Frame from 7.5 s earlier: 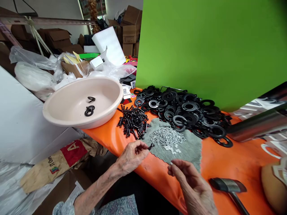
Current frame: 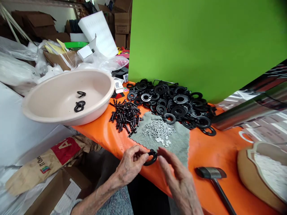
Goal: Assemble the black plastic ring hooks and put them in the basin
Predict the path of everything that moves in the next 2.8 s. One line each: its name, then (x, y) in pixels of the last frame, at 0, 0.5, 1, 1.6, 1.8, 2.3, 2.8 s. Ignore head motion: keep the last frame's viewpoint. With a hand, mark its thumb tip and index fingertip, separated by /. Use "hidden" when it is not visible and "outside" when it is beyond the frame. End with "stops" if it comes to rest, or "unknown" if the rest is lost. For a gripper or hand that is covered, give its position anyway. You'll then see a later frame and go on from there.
black plastic ring: (150, 158) (149, 164) (148, 168) (145, 167) (145, 169) (146, 172) (144, 171)
black plastic hook pin: (151, 154) (149, 163) (148, 166) (146, 163) (145, 164) stops
small silver metal rivet: hidden hidden hidden hidden (168, 150) (153, 170) hidden
left hand: (150, 155)/(149, 158) (147, 163)/(148, 165) (147, 165)/(148, 168) (146, 163)/(144, 164) (144, 163)/(144, 166) stops
right hand: (159, 156)/(158, 148) (147, 175)/(150, 157) (151, 174)/(151, 159) (167, 147)/(167, 150) (170, 153)/(169, 155) (156, 173)/(155, 179) (154, 173)/(150, 174)

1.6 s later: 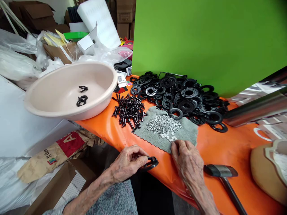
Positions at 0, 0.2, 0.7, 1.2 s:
small silver metal rivet: hidden (174, 146) (158, 167) hidden
right hand: (173, 143)/(172, 146) (177, 149)/(175, 151) (162, 170)/(161, 176) (159, 170)/(156, 170)

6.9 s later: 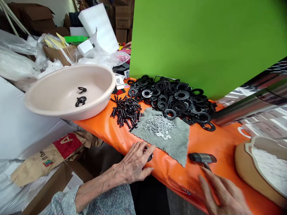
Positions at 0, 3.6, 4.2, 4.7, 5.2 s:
black plastic ring: (148, 154) (71, 103) stops
black plastic hook pin: hidden hidden (141, 138) (144, 144) (148, 150)
left hand: (151, 167)/(155, 148) (133, 128)/(133, 125) (143, 137)/(141, 139) (149, 141)/(148, 148) (153, 145)/(153, 155)

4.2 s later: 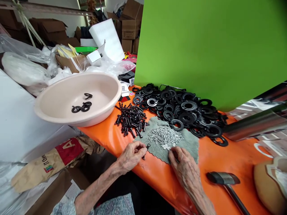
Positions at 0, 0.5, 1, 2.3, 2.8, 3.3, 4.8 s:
black plastic ring: (177, 125) (177, 125) (177, 125) (177, 125) (178, 125) (155, 165) (156, 172)
black plastic hook pin: (146, 150) (151, 159) (154, 165) (165, 172) (171, 171) (176, 170) (159, 167)
left hand: (149, 149)/(147, 150) (156, 156)/(155, 163) (161, 161)/(160, 171) (166, 146)/(166, 151) (177, 122)/(180, 120) (154, 166)/(150, 154) (156, 167)/(159, 171)
right hand: (171, 151)/(170, 153) (174, 159)/(173, 160) (162, 163)/(161, 165) (172, 169)/(169, 175) unknown

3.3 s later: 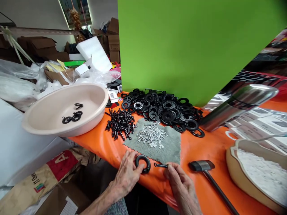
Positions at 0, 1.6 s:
black plastic hook pin: (161, 165) (146, 165)
left hand: (142, 165)/(139, 155) (143, 165)/(146, 168)
right hand: (168, 165)/(165, 169) (152, 167)/(147, 166)

